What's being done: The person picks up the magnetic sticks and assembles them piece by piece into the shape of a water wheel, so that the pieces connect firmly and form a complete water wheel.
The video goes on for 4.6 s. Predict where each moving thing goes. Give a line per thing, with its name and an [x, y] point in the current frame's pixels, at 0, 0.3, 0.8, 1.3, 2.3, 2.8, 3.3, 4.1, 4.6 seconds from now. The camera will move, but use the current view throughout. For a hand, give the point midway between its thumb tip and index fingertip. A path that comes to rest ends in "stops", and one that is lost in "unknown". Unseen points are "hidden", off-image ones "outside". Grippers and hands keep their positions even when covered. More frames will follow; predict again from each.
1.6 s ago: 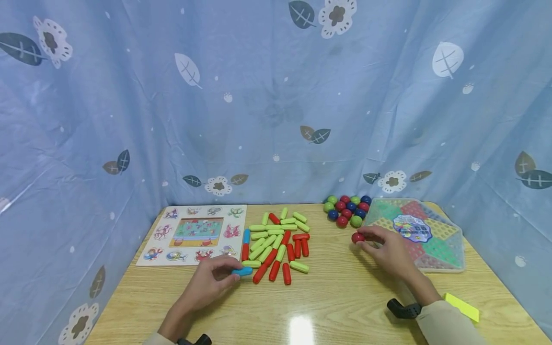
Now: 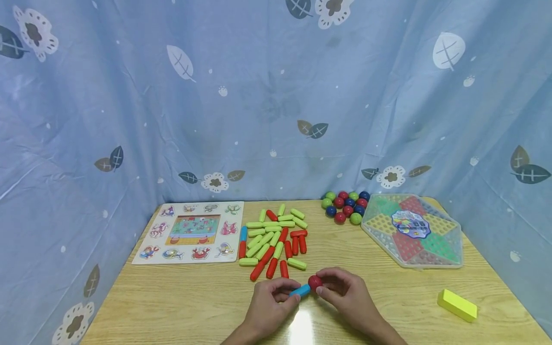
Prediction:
blue magnetic stick: [300, 291] [304, 295] [318, 306] [318, 306] [316, 309] [319, 309] [326, 308] [331, 308] [334, 304]
red magnetic stick: [284, 269] [284, 269] [284, 269] [285, 268] [303, 294] [304, 296] [309, 303] [313, 306] [319, 304]
yellow-green magnetic stick: [297, 264] [297, 264] [297, 264] [297, 264] [297, 264] [297, 264] [298, 265] [301, 282] [303, 287]
left hand: [303, 296] [307, 300] [291, 286] [286, 273] [311, 297] [312, 299] [301, 269] [305, 286] [308, 292]

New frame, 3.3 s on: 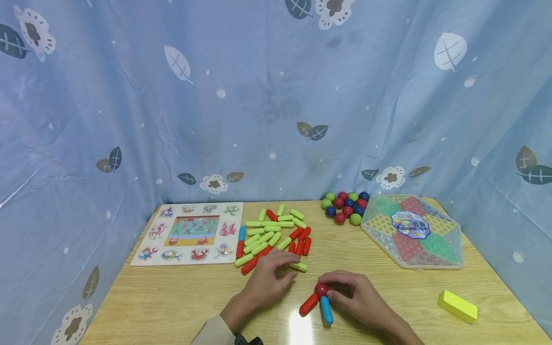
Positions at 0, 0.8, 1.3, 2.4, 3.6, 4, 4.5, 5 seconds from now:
red magnetic ball: [321, 289] [320, 289] [319, 284] [321, 286] [321, 286] [320, 288] [316, 280] [315, 278]
blue magnetic stick: [326, 310] [332, 310] [334, 305] hidden [340, 292] [339, 290] [334, 277] [329, 271]
red magnetic stick: [309, 305] [313, 308] [319, 305] [327, 308] [328, 308] [330, 309] [331, 296] [331, 288]
yellow-green magnetic stick: [298, 266] [301, 283] [303, 288] [308, 300] [309, 300] [310, 305] [313, 301] [314, 299]
red magnetic stick: [292, 247] [292, 247] [292, 247] [291, 252] [302, 284] stops
left hand: [301, 270] [305, 287] [308, 294] [294, 259] [305, 286] [312, 290] stops
right hand: [324, 288] [323, 289] [322, 286] [323, 288] [323, 287] [322, 288] [327, 271] [324, 287]

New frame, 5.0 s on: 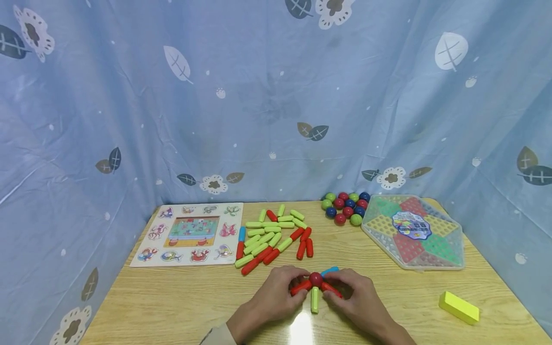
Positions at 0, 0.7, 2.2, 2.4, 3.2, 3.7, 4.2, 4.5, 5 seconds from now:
red magnetic ball: [316, 279] [320, 288] stops
yellow-green magnetic stick: [315, 300] [331, 307] [330, 307] [330, 307] [335, 309] stops
red magnetic stick: [301, 287] [314, 307] [313, 308] [314, 307] [318, 313] stops
red magnetic stick: [301, 250] [301, 250] [297, 282] [301, 285] [305, 295] stops
red magnetic stick: [310, 248] [310, 248] [310, 248] [310, 248] [310, 248] [310, 248] [311, 254] [309, 261] [308, 280]
left hand: [311, 287] [307, 282] [307, 284] [311, 289] [311, 294] [312, 256] [315, 255] [313, 262] [313, 281]

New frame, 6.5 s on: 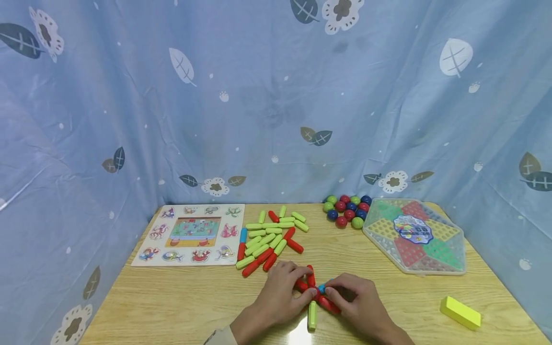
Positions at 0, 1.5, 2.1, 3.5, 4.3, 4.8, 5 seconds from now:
red magnetic ball: [314, 292] [309, 293] [308, 293] hidden hidden [303, 287] [303, 289]
blue magnetic stick: [323, 288] [325, 294] [324, 301] [307, 310] [307, 310] [298, 309] [300, 310]
red magnetic stick: [327, 304] [316, 310] [310, 315] hidden hidden hidden hidden
red magnetic stick: [302, 285] [297, 268] [304, 272] [312, 274] [313, 275] [314, 280] [315, 282]
red magnetic stick: [311, 276] [316, 273] [319, 281] [318, 294] [318, 294] [313, 298] [314, 300]
green magnetic ball: [357, 222] [337, 255] [331, 270] [336, 298] [336, 300] [331, 308] [332, 312]
red magnetic ball: [342, 222] [342, 222] [342, 222] [341, 222] [323, 264] [327, 272] [329, 274]
right hand: [327, 290] [341, 254] [334, 272] [344, 219] [327, 263] [331, 275] [334, 273]

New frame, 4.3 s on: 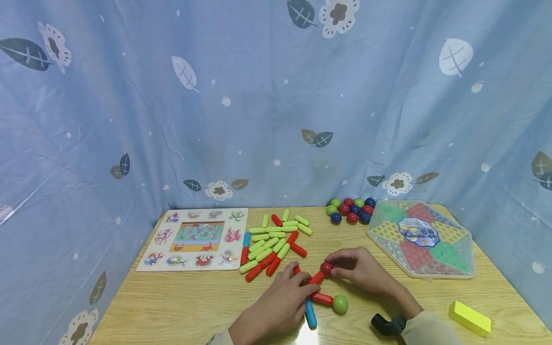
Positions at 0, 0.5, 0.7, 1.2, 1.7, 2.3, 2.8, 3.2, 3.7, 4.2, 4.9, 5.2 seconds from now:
red magnetic stick: [297, 270] [302, 268] [303, 269] [304, 271] [306, 270] [308, 272] [316, 279] [322, 281] [326, 291] stops
red magnetic stick: [317, 279] [318, 284] [319, 286] [319, 288] [320, 288] [322, 291] [328, 300] [328, 307] [321, 311] stops
red magnetic stick: [322, 299] [317, 302] [318, 304] [319, 307] [320, 308] [319, 310] [323, 319] [319, 323] [304, 315] [304, 315] hidden hidden
green magnetic ball: [340, 305] [334, 314] [336, 317] [337, 320] [337, 321] [337, 324] [339, 336] [331, 340] [300, 337] stops
red magnetic ball: [327, 268] [331, 277] [333, 279] [334, 281] [336, 282] [338, 285] [345, 298] [347, 309] [336, 328] stops
dark blue magnetic ball: [365, 218] [365, 218] [365, 218] [365, 218] [364, 216] [364, 218] [326, 265] [327, 271] [341, 286] stops
right hand: [331, 267] [335, 279] [338, 277] [370, 227] [369, 214] [365, 219] [329, 263] [329, 272] [345, 288] [356, 248] [356, 216] [353, 219]

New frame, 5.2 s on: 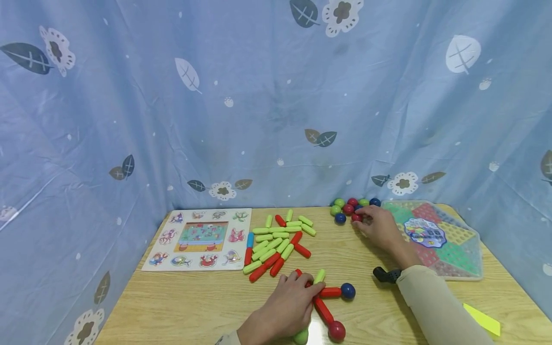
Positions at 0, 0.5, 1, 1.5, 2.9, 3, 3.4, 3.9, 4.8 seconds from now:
red magnetic stick: [298, 272] [300, 273] [302, 274] [315, 277] [319, 278] [319, 278] [319, 278] [323, 280] [329, 292]
yellow-green magnetic stick: [320, 276] [320, 276] [324, 277] [332, 291] [334, 295] [335, 295] [334, 296] [336, 299] [330, 308]
red magnetic stick: [330, 292] [332, 293] [334, 298] [332, 311] [331, 311] [331, 312] [331, 312] [332, 315] [319, 321]
red magnetic stick: [323, 310] [326, 311] [327, 316] [316, 321] [314, 321] [313, 321] [313, 322] [313, 324] hidden
green magnetic ball: [301, 336] [303, 338] [302, 340] hidden hidden hidden hidden hidden [274, 288]
red magnetic ball: [336, 331] [340, 332] [340, 337] [317, 343] [310, 340] [310, 341] [310, 341] [309, 343] hidden
dark blue magnetic ball: [348, 290] [350, 290] [353, 297] [351, 323] [349, 328] [349, 329] [349, 328] [349, 332] [328, 342]
red magnetic ball: [356, 218] [330, 258] [329, 267] [346, 284] [352, 293] [352, 294] [352, 295] [353, 298] [349, 318]
dark blue magnetic ball: [340, 218] [340, 218] [340, 218] [340, 218] [339, 218] [339, 218] [328, 247] [326, 265] [344, 285]
right hand: [357, 220] [332, 257] [332, 267] [348, 286] [343, 219] [342, 220] [331, 245] [329, 267] [346, 286]

